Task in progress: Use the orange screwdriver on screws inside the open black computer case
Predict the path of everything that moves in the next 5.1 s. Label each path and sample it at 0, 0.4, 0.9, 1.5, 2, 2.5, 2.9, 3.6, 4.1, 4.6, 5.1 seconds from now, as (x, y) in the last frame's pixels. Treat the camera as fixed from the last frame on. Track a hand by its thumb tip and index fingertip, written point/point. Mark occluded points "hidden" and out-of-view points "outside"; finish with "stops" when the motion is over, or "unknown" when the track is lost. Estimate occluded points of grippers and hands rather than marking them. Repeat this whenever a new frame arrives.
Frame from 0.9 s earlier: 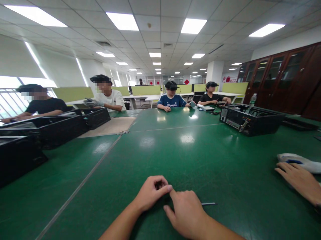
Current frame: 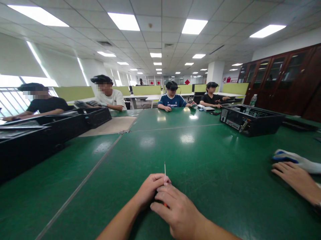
orange and black screwdriver: (166, 187) (166, 175) (159, 175) (160, 169) (158, 168) (159, 171) (159, 173) (167, 178) (171, 180) stops
left hand: (169, 178)/(168, 187) (163, 171)/(165, 171) (160, 168)/(162, 171) (165, 174)/(163, 169) (160, 169)/(162, 167) (165, 172)/(162, 172) (166, 173)/(160, 177) (171, 179)/(173, 184) (171, 181)/(172, 192) (175, 182)/(175, 186) (175, 185)/(171, 194)
right hand: (164, 213)/(151, 209) (176, 204)/(163, 180) (175, 204)/(166, 178) (170, 202)/(161, 178) (173, 206)/(163, 182) (172, 207)/(163, 183) (164, 202)/(164, 186) (172, 183)/(171, 175) (179, 171)/(175, 167) (187, 163)/(180, 167) (187, 165)/(181, 170)

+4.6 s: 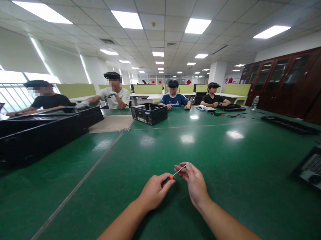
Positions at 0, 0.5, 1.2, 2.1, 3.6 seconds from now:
orange and black screwdriver: (172, 177) (172, 179) (172, 176) (172, 179) (168, 186)
left hand: (175, 180)/(175, 184) (175, 183)/(172, 192) (174, 179)/(174, 185) (175, 182)/(175, 187) (161, 174)/(164, 167)
right hand: (187, 162)/(180, 166) (188, 164)/(182, 169) (182, 165)/(176, 166) (182, 167)/(176, 170) (164, 192)/(163, 193)

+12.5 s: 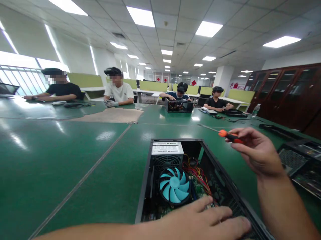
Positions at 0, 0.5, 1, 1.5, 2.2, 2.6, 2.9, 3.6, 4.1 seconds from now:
orange and black screwdriver: (224, 134) (223, 153) (216, 155) (211, 155) (167, 177) (162, 191) (159, 195) (167, 188) (214, 152)
open black computer case with blue fan: (186, 187) (186, 172) (130, 156) (35, 130) stops
open black computer case with drive bays: (179, 106) (179, 106) (179, 106) (179, 106) (179, 106) (179, 106) (179, 106) (199, 129) (199, 134)
left hand: outside (248, 231)/(256, 239) (159, 153)/(158, 144) (134, 146)/(131, 139) (142, 151)/(141, 149) (143, 152)/(143, 150) (144, 152)/(143, 149) (178, 118)/(176, 122) (191, 136)/(182, 133)
right hand: (228, 144)/(232, 136) (215, 153)/(216, 157) (210, 154)/(211, 159) (204, 153)/(207, 158) (164, 190)/(165, 190) (162, 205)/(163, 200) (160, 214)/(162, 205) (171, 191)/(170, 183) (216, 157)/(208, 158)

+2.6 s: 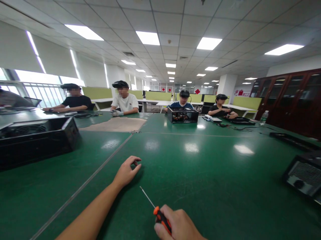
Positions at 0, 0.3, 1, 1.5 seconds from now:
orange and black screwdriver: (157, 212) (154, 217) (161, 209) (215, 167)
open black computer case with drive bays: (183, 115) (183, 115) (195, 142) (193, 148)
left hand: (141, 164)/(141, 162) (142, 164)/(141, 161) (178, 127)/(177, 131) (191, 147)/(182, 144)
right hand: (155, 230)/(158, 224) outside/(156, 231) (165, 214)/(166, 203) (217, 174)/(209, 174)

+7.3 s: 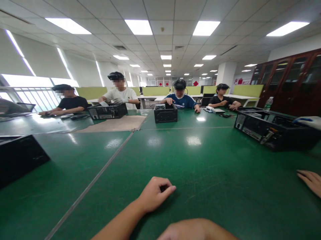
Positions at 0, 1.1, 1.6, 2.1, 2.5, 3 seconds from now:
right hand: outside (303, 193)/(278, 191) (300, 189)/(272, 185) (303, 200)/(279, 197) (305, 194)/(279, 192) (301, 194)/(277, 191)

